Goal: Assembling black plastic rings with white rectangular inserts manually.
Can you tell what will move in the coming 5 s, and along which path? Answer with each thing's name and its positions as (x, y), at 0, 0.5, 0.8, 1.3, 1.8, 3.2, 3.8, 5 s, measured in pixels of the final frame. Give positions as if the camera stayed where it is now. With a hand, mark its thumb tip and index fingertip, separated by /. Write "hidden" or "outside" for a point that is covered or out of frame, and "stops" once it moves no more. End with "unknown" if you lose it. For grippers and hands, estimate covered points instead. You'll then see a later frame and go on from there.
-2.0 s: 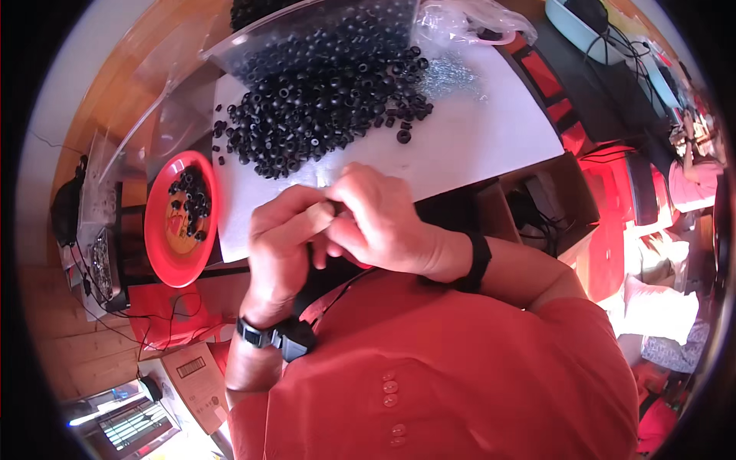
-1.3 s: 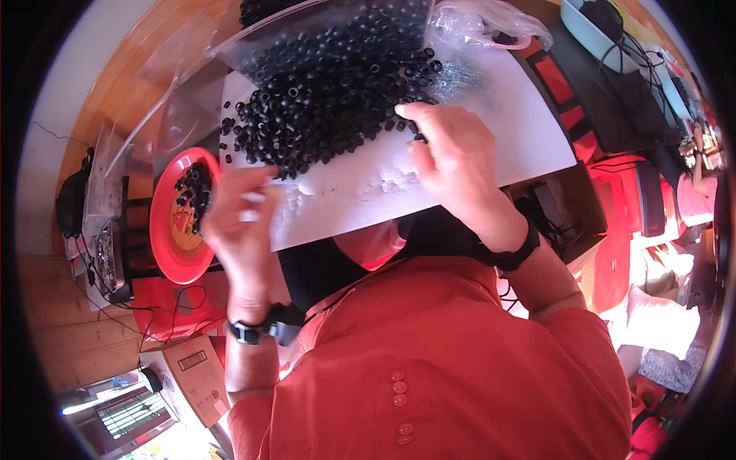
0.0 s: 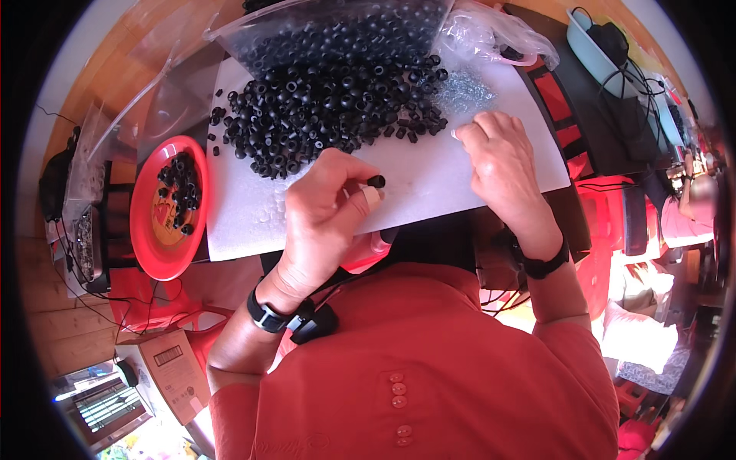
round black plastic ring: (376, 182) (393, 173) (393, 178) (399, 184) (401, 186) (395, 179) (354, 165) (396, 137)
small black plastic plug: hidden hidden hidden hidden hidden (412, 145) hidden (448, 143)
left hand: (377, 195)/(374, 178) (387, 176)/(395, 157) (389, 184)/(396, 167) (395, 194)/(401, 174) (396, 196)/(403, 180) (393, 188)/(397, 173) (345, 173)/(353, 156) (388, 147)/(395, 126)
right hand: (475, 151)/(467, 140) (468, 147)/(459, 134) (485, 131)/(474, 121) (478, 144)/(468, 136) (476, 140)/(468, 131) (425, 143)/(427, 137) (393, 201)/(392, 198) (463, 134)/(463, 125)

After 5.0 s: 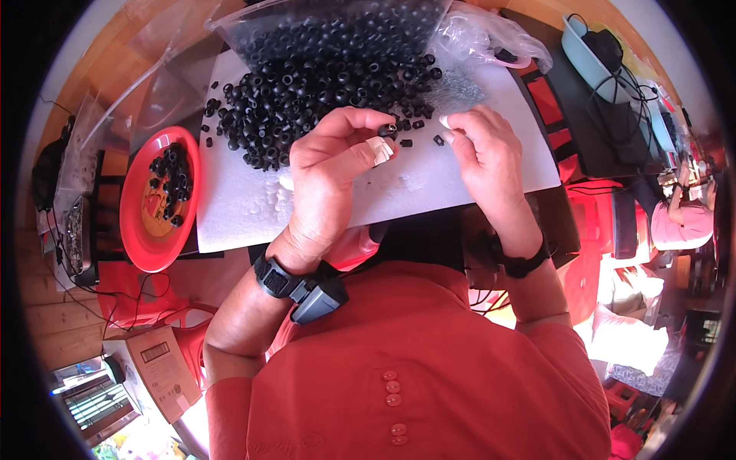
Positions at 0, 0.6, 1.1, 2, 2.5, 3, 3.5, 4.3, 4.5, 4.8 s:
round black plastic ring: (388, 131) (393, 179) (387, 161) (358, 153) (372, 159) (384, 168) (381, 161) (371, 155) stops
small black plastic plug: (438, 140) (441, 139) (405, 143) hidden hidden hidden (402, 139) (380, 143) (378, 146) (373, 150)
left hand: (379, 141)/(387, 121) (388, 189)/(394, 172) (383, 170)/(391, 156) (347, 158)/(356, 141) (360, 164)/(368, 147) (378, 173)/(385, 158) (374, 164)/(383, 154) (364, 160)/(376, 146) stops
right hand: (453, 132)/(454, 122) (450, 144)/(446, 138) (416, 144)/(422, 137) (398, 177)/(393, 173) (446, 147)/(444, 141) (455, 141)/(445, 134) (407, 141)/(410, 130) (387, 142)/(387, 134) (387, 147)/(386, 137) (381, 150)/(382, 138)

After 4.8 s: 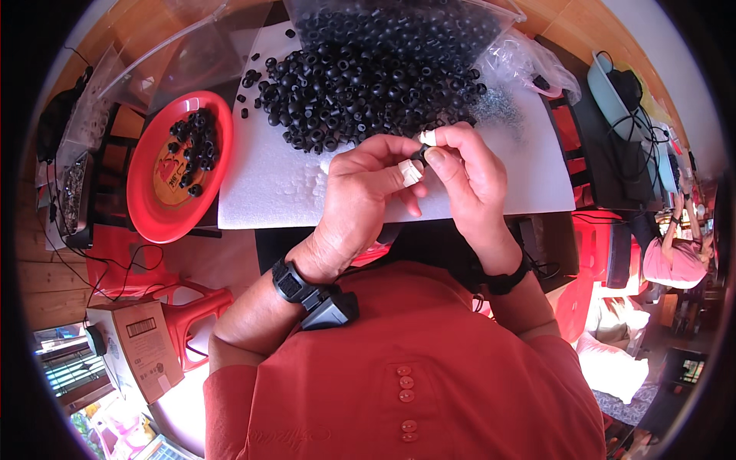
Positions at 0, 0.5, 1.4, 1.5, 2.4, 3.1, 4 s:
round black plastic ring: (419, 159) (418, 160) (424, 171) (423, 165) (438, 170) (382, 197) (282, 158)
left hand: (416, 163)/(422, 151) (415, 162)/(419, 154) (421, 169)/(424, 162) (419, 168)/(422, 161) (430, 173)/(435, 172) (382, 188)/(384, 198) (280, 174)/(287, 156)
right hand: (433, 152)/(435, 141) (437, 155)/(434, 147) (444, 173)/(440, 158) (445, 168)/(438, 153) (429, 172)/(450, 159) (371, 198)/(399, 192) (375, 185)/(374, 128)

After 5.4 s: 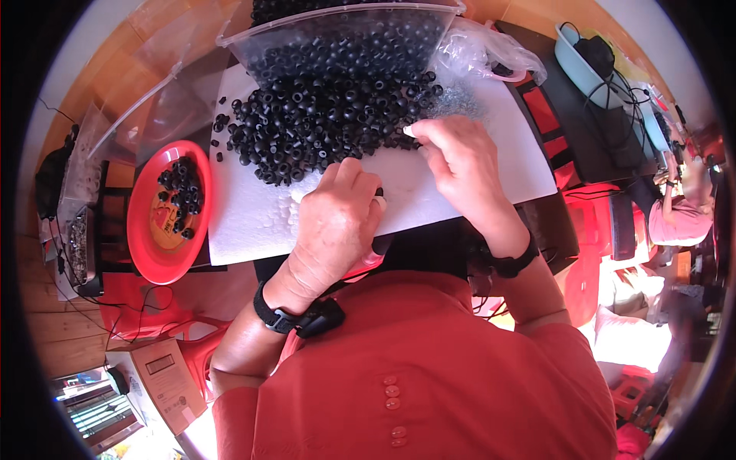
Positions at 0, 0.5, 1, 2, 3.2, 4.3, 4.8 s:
round black plastic ring: (378, 192) (398, 193) (439, 197) (402, 207) (428, 188) (366, 178) (354, 189)
left hand: (373, 199)/(375, 187) (391, 202)/(393, 189) (427, 205)/(437, 189) (398, 219)/(401, 204) (426, 196)/(429, 182) (366, 172)/(369, 163) (357, 182)/(360, 169)
right hand: (432, 146)/(418, 131) (458, 138)/(446, 118) (460, 136)/(451, 117) (476, 139)/(475, 124) (449, 176)/(446, 166) (383, 160)/(385, 161) (366, 179)/(373, 172)

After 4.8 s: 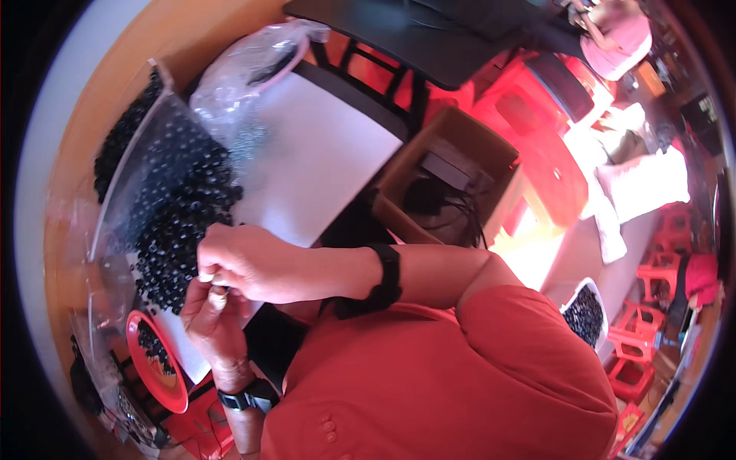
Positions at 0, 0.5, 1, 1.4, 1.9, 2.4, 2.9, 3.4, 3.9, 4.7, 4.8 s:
round black plastic ring: (220, 289) (232, 273) (234, 272) (237, 270) (240, 278) (240, 278) (239, 282) (229, 285) (235, 271) (230, 289) (231, 290)
crumpled clear plastic bag: (247, 69) (247, 69) (247, 69) (247, 69) (251, 49) (256, 23) (241, 58) stops
left hand: (213, 286)/(217, 267) (226, 277)/(235, 263) (227, 272)/(240, 260) (225, 274)/(235, 261) (228, 281)/(237, 270) (231, 285)/(240, 271) (225, 288)/(238, 274) (215, 288)/(234, 276) (222, 273)/(241, 266) (214, 293)/(234, 284) (215, 294)/(235, 284)
right hand: (217, 279)/(215, 273) (227, 266)/(222, 264) (239, 266)/(230, 263) (238, 216)/(230, 204) (248, 32)/(239, 32) outside (297, 46)/(279, 20) (452, 98)/(453, 99) (465, 171)/(461, 163) (444, 180)/(442, 174) (448, 178)/(447, 173)

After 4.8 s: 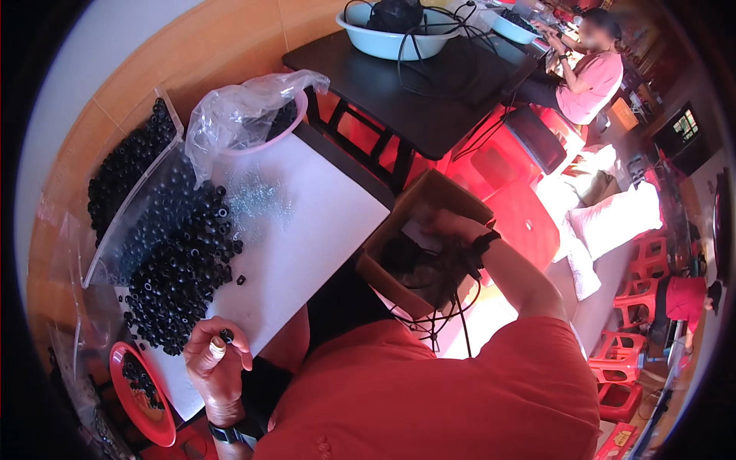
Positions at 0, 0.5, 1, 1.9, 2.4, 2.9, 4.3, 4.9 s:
round black plastic ring: (227, 336) (224, 333) (225, 331) (221, 325) (223, 321) (224, 319) (217, 325) (218, 327)
left hand: (213, 339)/(229, 330) (212, 336)/(228, 327) (214, 336)/(226, 328) (213, 333)/(221, 312) (213, 329)/(222, 311) (218, 328)/(224, 306) (211, 334)/(217, 311) (214, 336)/(217, 313)
right hand: (423, 230)/(422, 224) (441, 216)/(438, 217) (352, 300)/(351, 285) (233, 323)/(229, 320) (288, 213)/(289, 206) (283, 233)/(280, 228) (259, 267)/(260, 258) (254, 271)/(253, 259)

